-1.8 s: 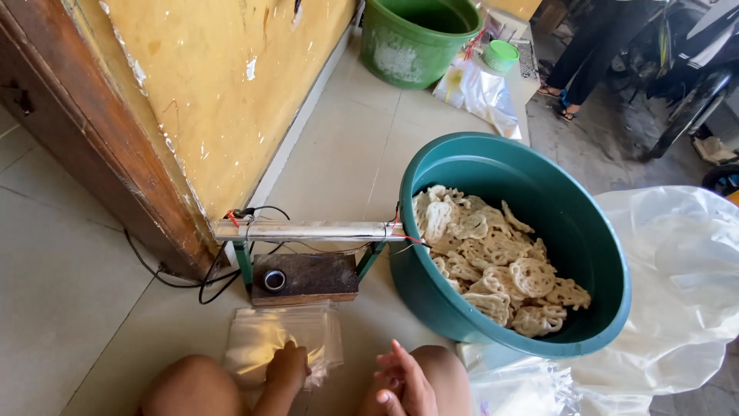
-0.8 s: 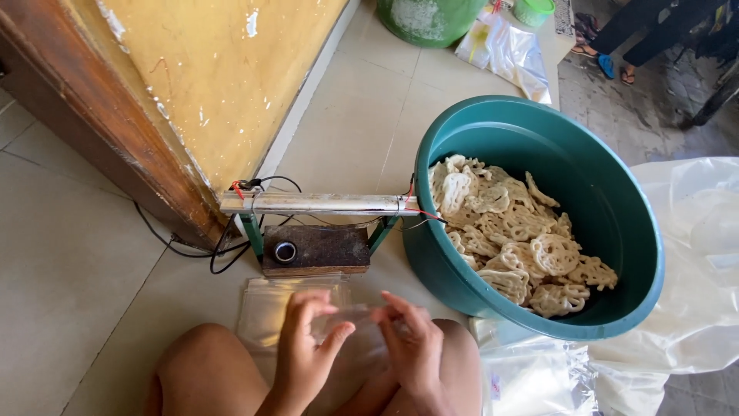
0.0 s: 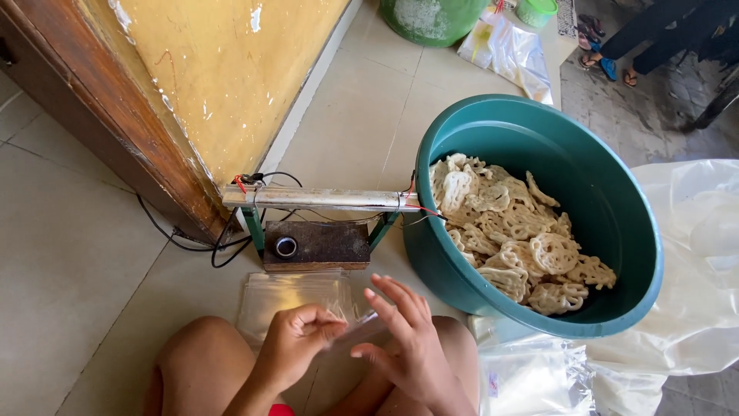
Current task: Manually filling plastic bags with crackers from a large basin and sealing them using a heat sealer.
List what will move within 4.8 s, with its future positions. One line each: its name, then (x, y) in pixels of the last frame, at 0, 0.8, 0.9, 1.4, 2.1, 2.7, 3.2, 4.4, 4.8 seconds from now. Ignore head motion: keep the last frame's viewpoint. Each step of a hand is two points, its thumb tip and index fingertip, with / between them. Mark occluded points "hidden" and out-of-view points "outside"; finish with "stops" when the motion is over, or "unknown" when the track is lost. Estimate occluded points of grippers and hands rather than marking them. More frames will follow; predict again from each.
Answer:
small clear plastic bag: (350, 347) (351, 337) (344, 340) (318, 341) (372, 303) (349, 323) (344, 322) (341, 371) (355, 339)
round white lacy cracker: (554, 253) (554, 253) (557, 258) (534, 244) (403, 275) (351, 318) (347, 326) hidden (347, 343)
round white lacy cracker: hidden hidden hidden hidden (407, 211) (386, 252) (379, 293) (339, 369) (352, 330)
left hand: (342, 330)/(344, 328) (318, 342)/(308, 339) (308, 340)/(303, 341) (298, 339)/(298, 341) (359, 314)/(358, 311) (349, 327)/(344, 327) (346, 327)/(344, 323) (318, 386)/(319, 317) (315, 350)/(306, 355)
right hand: (351, 358)/(358, 300) (510, 250)/(535, 222) (529, 259)/(543, 227) (497, 259)/(528, 253) (438, 261)/(437, 241) (432, 274)/(425, 255) (405, 285)/(385, 259) (368, 345)/(364, 347) (402, 342)/(405, 342)

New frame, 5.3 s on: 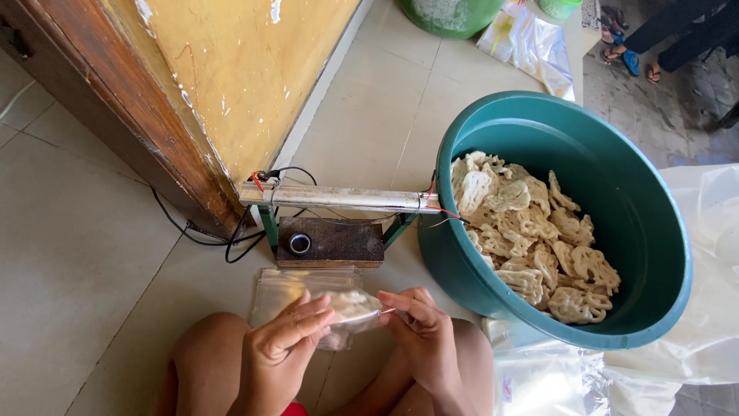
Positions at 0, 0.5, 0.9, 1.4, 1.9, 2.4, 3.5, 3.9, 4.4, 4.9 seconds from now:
small clear plastic bag: (350, 312) (328, 298) (323, 271) (323, 265) (323, 264) (320, 264) (326, 334) (279, 344) hidden hidden
round white lacy cracker: (350, 306) (328, 300) (323, 271) (323, 262) (323, 261) (319, 262) (327, 336) (286, 344) hidden hidden
left hand: (325, 327)/(331, 315) (295, 264)/(297, 262) (282, 232)/(288, 231) (283, 223)/(286, 224) (283, 223)/(286, 224) (277, 226)/(279, 226) (279, 316)/(281, 309) (258, 337)/(220, 299) (334, 322)/(325, 300) (328, 307)/(328, 317)
right hand: (381, 320)/(377, 301) (380, 259)/(376, 263) (369, 229)/(363, 227) (366, 217)/(364, 219) (365, 217)/(363, 219) (360, 216)/(357, 219) (350, 368)/(347, 305) (357, 375)/(367, 315) (423, 352)/(430, 308) (424, 348)/(421, 313)

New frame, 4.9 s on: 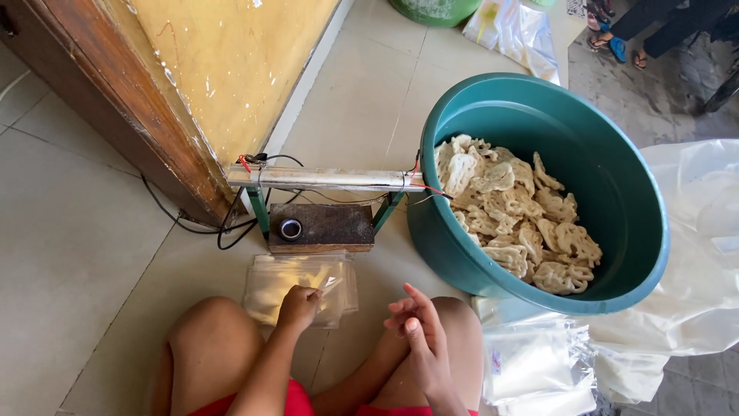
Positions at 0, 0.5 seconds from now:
small clear plastic bag: (303, 289) (339, 314)
left hand: (319, 293)/(319, 303) (300, 296)/(315, 316)
right hand: (408, 320)/(405, 288) (370, 315)/(371, 300)

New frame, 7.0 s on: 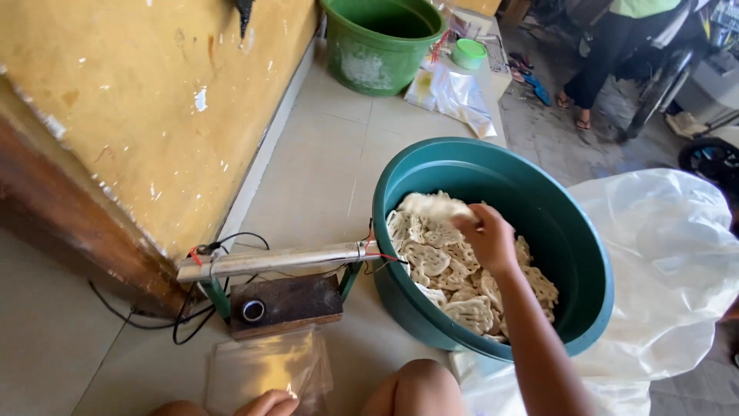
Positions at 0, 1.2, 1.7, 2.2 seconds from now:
small clear plastic bag: (294, 387) (302, 347) (315, 360) outside
round white lacy crackers: (436, 208) (430, 241) (349, 321) outside
left hand: (288, 414)/(294, 405) (303, 367)/(302, 340) (307, 383)/(309, 376) outside/(301, 412)
right hand: (455, 223)/(464, 213) (436, 271)/(416, 230) (346, 342)/(350, 320) (308, 393)/(295, 368)

